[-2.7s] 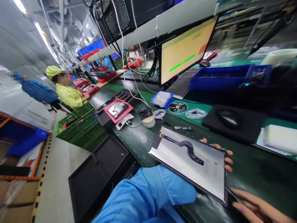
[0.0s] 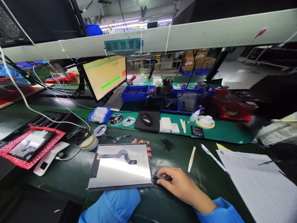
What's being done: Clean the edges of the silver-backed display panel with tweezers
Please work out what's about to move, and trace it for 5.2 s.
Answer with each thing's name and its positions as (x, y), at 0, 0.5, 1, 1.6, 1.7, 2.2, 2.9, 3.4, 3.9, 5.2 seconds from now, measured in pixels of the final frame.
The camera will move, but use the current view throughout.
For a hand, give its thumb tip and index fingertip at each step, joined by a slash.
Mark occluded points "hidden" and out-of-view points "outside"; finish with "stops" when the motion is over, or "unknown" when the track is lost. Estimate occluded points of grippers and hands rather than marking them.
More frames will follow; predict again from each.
left hand: (140, 139)/(146, 143) (141, 139)/(145, 143) (142, 139)/(146, 143) (140, 139)/(143, 143) (139, 140)/(141, 143) (139, 138)/(142, 142) (136, 137)/(139, 141) stops

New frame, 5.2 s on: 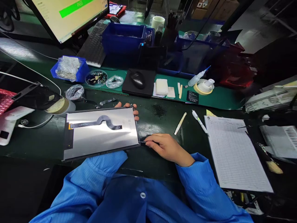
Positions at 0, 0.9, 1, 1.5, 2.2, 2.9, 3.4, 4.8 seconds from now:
silver-backed display panel: (102, 132) (102, 132) (102, 132) (102, 132) (102, 132) (101, 131) (101, 132) (115, 141)
metal tweezers: (148, 142) (149, 143) (147, 143) (149, 144) (147, 143) (147, 143) (149, 144) (157, 127)
left hand: (121, 103)/(127, 106) (121, 102)/(127, 106) (120, 102)/(127, 106) (120, 102)/(127, 106) (121, 101)/(127, 105) (121, 101)/(126, 106) (119, 102)/(125, 105) (114, 106)/(129, 110)
right hand: (145, 143)/(143, 144) (145, 146)/(144, 144) (145, 144)/(143, 146) (145, 145)/(143, 144) (145, 144)/(143, 145) (145, 144)/(143, 146) (144, 146)/(143, 144) (156, 126)/(153, 134)

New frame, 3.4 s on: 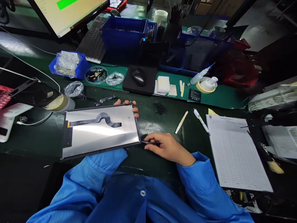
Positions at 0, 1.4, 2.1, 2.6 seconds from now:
silver-backed display panel: (101, 129) (115, 139) stops
metal tweezers: (149, 142) (159, 125) stops
left hand: (119, 100)/(125, 102) (115, 104)/(129, 108) (112, 105)/(129, 110) (114, 106)/(130, 110)
right hand: (145, 145)/(144, 143) (157, 124)/(154, 132) (154, 127)/(153, 127) (156, 124)/(153, 130)

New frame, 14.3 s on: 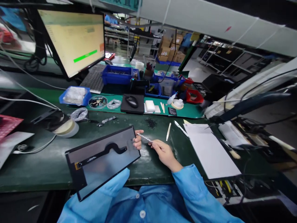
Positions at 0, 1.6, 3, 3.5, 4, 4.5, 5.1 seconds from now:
silver-backed display panel: (104, 160) (96, 160) hidden hidden hidden (98, 161) (107, 156)
metal tweezers: (146, 138) (145, 142) (143, 136) (142, 134) (140, 133) (138, 132) (153, 123)
flat wooden stick: (168, 131) (162, 140) (170, 134) (172, 134) (174, 134) (178, 134) (178, 134)
left hand: (139, 133)/(143, 133) (137, 138)/(137, 135) unknown
right hand: (152, 144)/(148, 146) (152, 143)/(150, 143) (151, 137)/(149, 138) (152, 125)/(151, 124) (173, 135)/(171, 131) (143, 133)/(141, 134) (154, 123)/(152, 124)

